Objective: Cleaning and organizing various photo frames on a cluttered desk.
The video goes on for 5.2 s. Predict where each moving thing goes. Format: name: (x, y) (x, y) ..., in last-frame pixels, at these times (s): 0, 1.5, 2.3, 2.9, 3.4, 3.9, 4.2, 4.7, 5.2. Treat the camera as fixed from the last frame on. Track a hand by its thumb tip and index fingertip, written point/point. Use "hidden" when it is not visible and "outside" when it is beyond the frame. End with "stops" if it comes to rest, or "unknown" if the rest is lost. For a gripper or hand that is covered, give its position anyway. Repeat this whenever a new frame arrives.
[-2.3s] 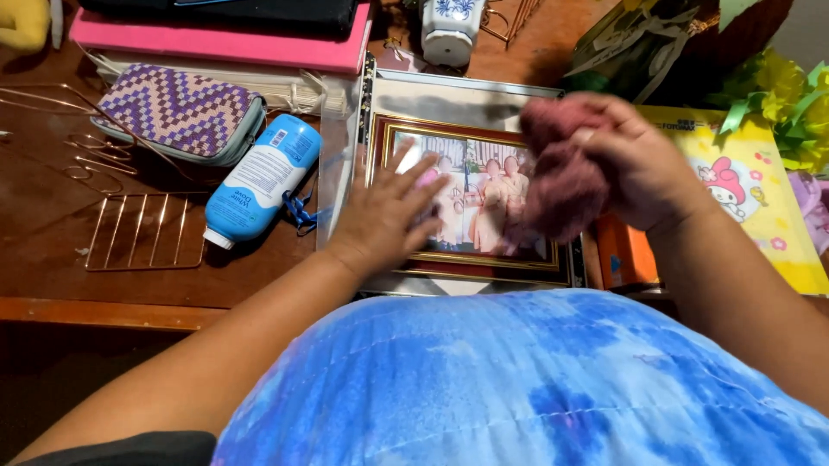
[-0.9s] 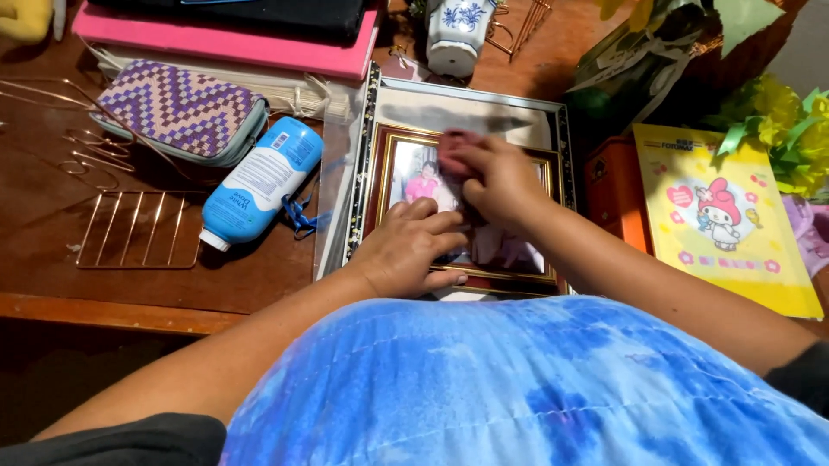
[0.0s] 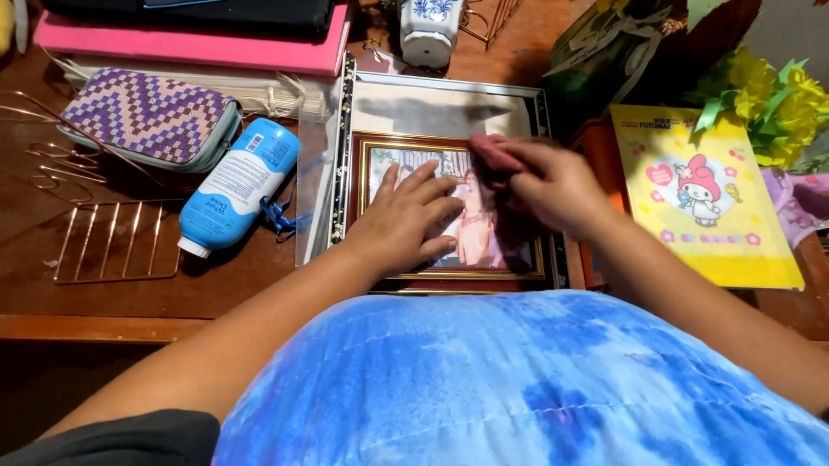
maroon cleaning cloth: (496, 162) (458, 163) (464, 205) (474, 250) (433, 165) (391, 158) (365, 240) (365, 249) (473, 214)
left hand: (453, 250)/(460, 208) (444, 262)/(450, 220) (439, 244)/(451, 216) (438, 242)/(450, 216) (379, 204)/(385, 168) (347, 187)/(344, 151) (348, 196)/(355, 165) (355, 192)/(350, 165) (440, 251)/(453, 194)
right hand: (515, 180)/(494, 150) (489, 204)/(452, 166) (483, 239)/(466, 210) (509, 271)/(485, 265) (449, 200)/(415, 170) (412, 170)/(386, 137) (387, 266)/(362, 254) (393, 275)/(359, 264) (509, 237)/(468, 203)

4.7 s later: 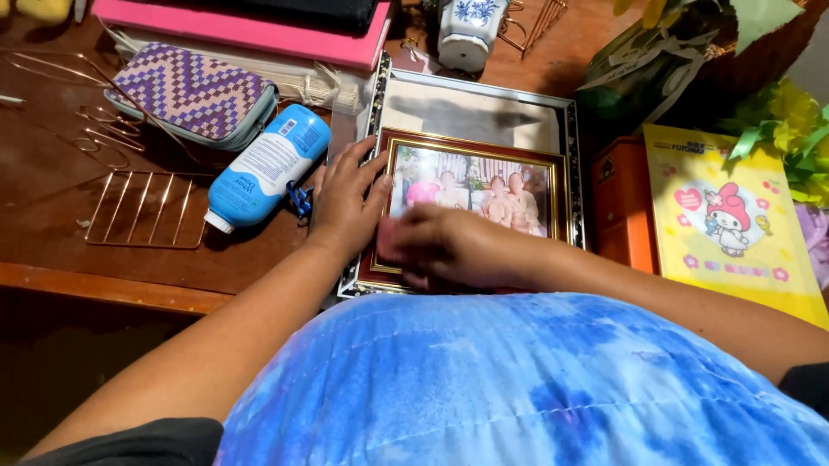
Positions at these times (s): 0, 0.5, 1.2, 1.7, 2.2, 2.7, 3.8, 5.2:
maroon cleaning cloth: (395, 241) (508, 215) (496, 140) (454, 153) (537, 181) (558, 261) (514, 262) (492, 256)
left hand: (388, 183)/(385, 157) (467, 250)/(484, 194) (490, 249)/(496, 187) (479, 260)/(485, 206) (491, 250)/(497, 188) (493, 249)/(498, 188) (391, 167)/(394, 140) (415, 204)/(410, 162)
right hand: (420, 269)/(388, 254) (542, 241)/(505, 203) (513, 150)/(496, 122) (457, 167)/(449, 143) (546, 194)/(548, 157) (554, 303)/(546, 265) (519, 276)/(502, 250) (488, 261)/(472, 244)

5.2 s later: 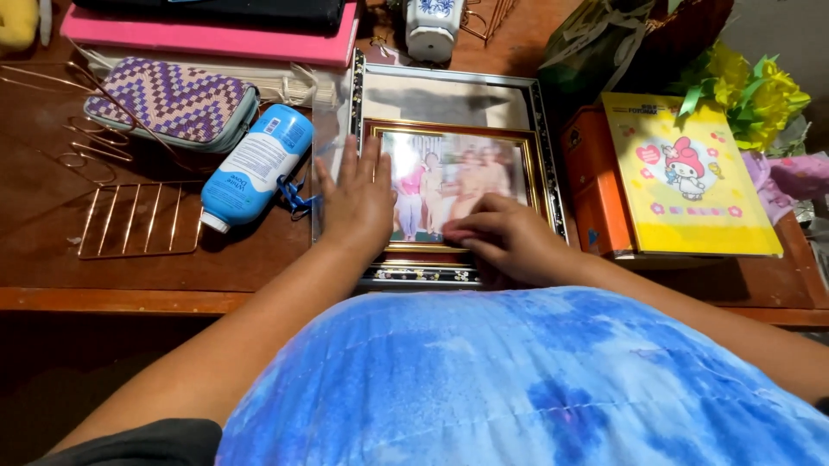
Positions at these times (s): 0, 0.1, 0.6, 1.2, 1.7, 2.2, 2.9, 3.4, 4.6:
maroon cleaning cloth: (469, 241) (429, 241) (513, 242) (498, 248) (542, 233) (517, 243) (504, 238) (547, 177) (388, 206)
family group photo: (453, 189) (429, 190) (449, 194) (460, 197) (460, 199) (458, 201) (467, 193) (402, 114) (357, 122)
left hand: (392, 198)/(383, 156) (392, 198)/(393, 160) (427, 226)/(413, 174) (442, 238)/(446, 182) (438, 203)/(418, 138) (452, 187)/(429, 158) (465, 198)/(456, 176) (389, 124)/(387, 110) (337, 124)/(363, 111)
right hand: (465, 246)/(449, 231) (434, 260)/(414, 240) (489, 207)/(472, 186) (482, 236)/(471, 196) (513, 197)/(513, 171) (483, 218)/(491, 187) (495, 198)/(495, 171) (571, 131)/(565, 117) (404, 243)/(367, 220)

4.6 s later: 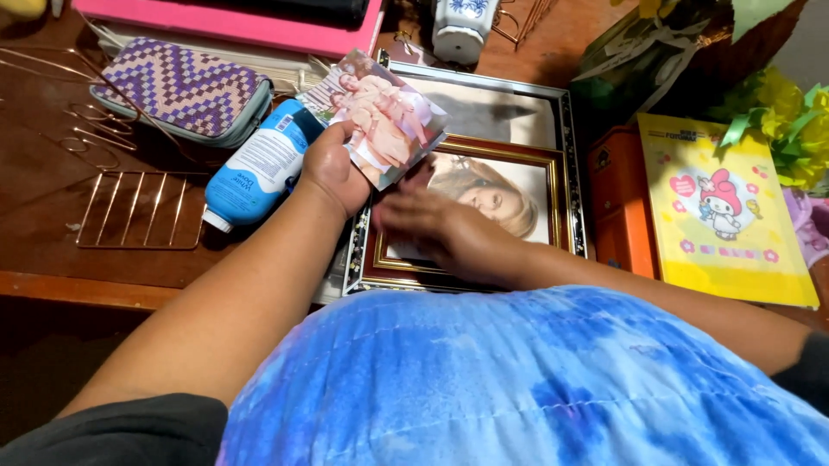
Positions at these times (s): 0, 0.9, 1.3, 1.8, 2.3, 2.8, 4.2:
maroon cleaning cloth: (404, 207) (498, 173) (496, 159) (526, 197) (673, 322) (555, 286) (569, 215)
family group photo: (376, 119) (385, 124) (395, 123) (388, 125) (423, 140) (442, 147) (426, 211)
black and silver patterned frame: (466, 186) (466, 186) (466, 186) (466, 186) (469, 182) (464, 176) (455, 164)
left hand: (353, 119)/(380, 108) (365, 122)/(375, 105) (375, 127)/(383, 109) (363, 125)/(376, 111) (405, 119)/(397, 114) (422, 125)/(409, 114) (402, 187)/(390, 198)
right hand: (418, 246)/(382, 221) (494, 218)/(479, 182) (488, 192)/(478, 159) (529, 218)/(524, 191) (574, 294)/(572, 302) (563, 286)/(548, 290) (576, 162)/(553, 163)

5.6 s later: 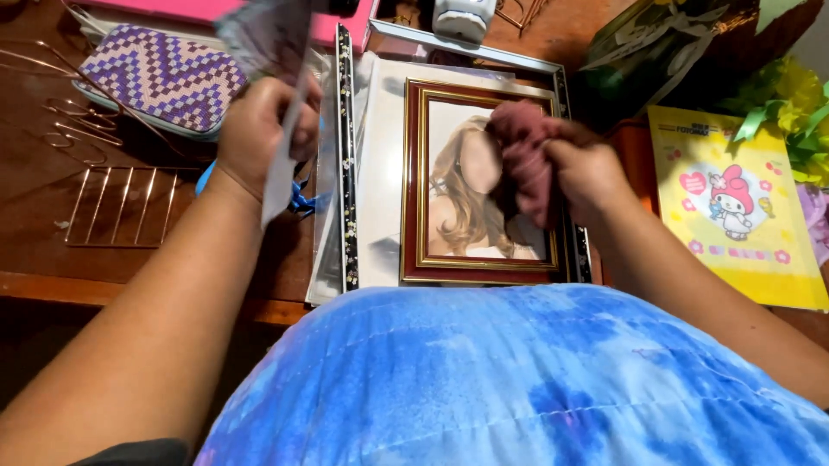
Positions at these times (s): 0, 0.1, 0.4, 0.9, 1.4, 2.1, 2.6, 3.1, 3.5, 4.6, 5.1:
maroon cleaning cloth: (523, 155) (536, 138) (479, 150) (492, 187) (474, 129) (446, 147) (605, 130) (581, 142) stops
family group photo: (278, 91) (361, 161) (423, 221) (427, 252) (420, 255) (419, 254) (423, 253) (423, 255) (431, 214) (424, 190) (405, 173)
blonde woman portrait sheet: (482, 181) (482, 181) (482, 181) (482, 181) (482, 181) (471, 196) (476, 190) (477, 201) (530, 178) (626, 140) (729, 142)
left hand: (306, 95)/(320, 103) (370, 128)/(379, 127) (422, 201)/(414, 179) (423, 232)/(422, 205) (417, 244)/(416, 221) (418, 241)/(415, 218) (421, 242)/(426, 216) (422, 243)/(427, 221) (426, 187)/(423, 175) (393, 156)/(386, 124) (368, 142)/(353, 73)
right hand: (540, 147)/(530, 128) (555, 131)/(549, 115) (488, 194)/(470, 169) (499, 209)/(480, 186) (511, 140)/(482, 107) (460, 196)/(428, 173) (626, 139)/(612, 116) (494, 209)/(488, 193) (552, 158)/(545, 141) (640, 185)/(662, 158) (631, 150)/(632, 102)

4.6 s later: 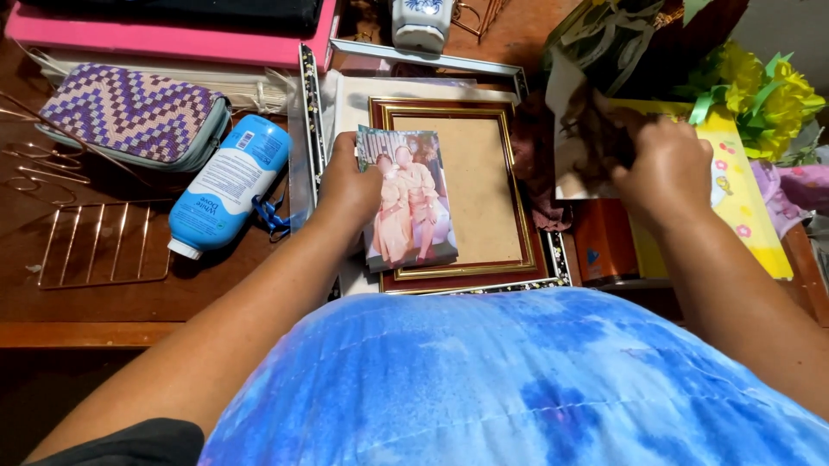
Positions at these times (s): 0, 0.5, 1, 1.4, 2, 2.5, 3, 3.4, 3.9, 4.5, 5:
maroon cleaning cloth: (536, 162) (536, 162) (464, 148) (447, 121) (491, 174) (461, 124) (485, 248) (425, 250) (426, 255) (432, 266) (476, 240)
family group photo: (408, 198) (388, 183) (372, 179) (393, 187) (392, 186) (366, 117) (396, 131) (421, 142) (415, 156) (415, 159) (413, 164)
blonde woman portrait sheet: (598, 136) (689, 131) (677, 148) stops
left hand: (374, 168)/(366, 137) (348, 156)/(329, 91) (367, 145)/(356, 142) (408, 214)/(373, 149) (406, 214)/(373, 148) (341, 102)/(327, 83) (354, 83)/(379, 85) (367, 94)/(408, 103) (361, 95)/(400, 111) (385, 126)/(392, 120) (388, 140)/(391, 128)
right hand: (616, 178)/(634, 150) (601, 145)/(597, 100) (485, 134)/(469, 108) (466, 147)/(453, 127) (505, 221)/(495, 196) (474, 170)/(450, 139) (547, 221)/(530, 231) (450, 261)/(426, 234) (466, 275)/(442, 258) (493, 273)/(456, 261) (454, 211)/(437, 172)

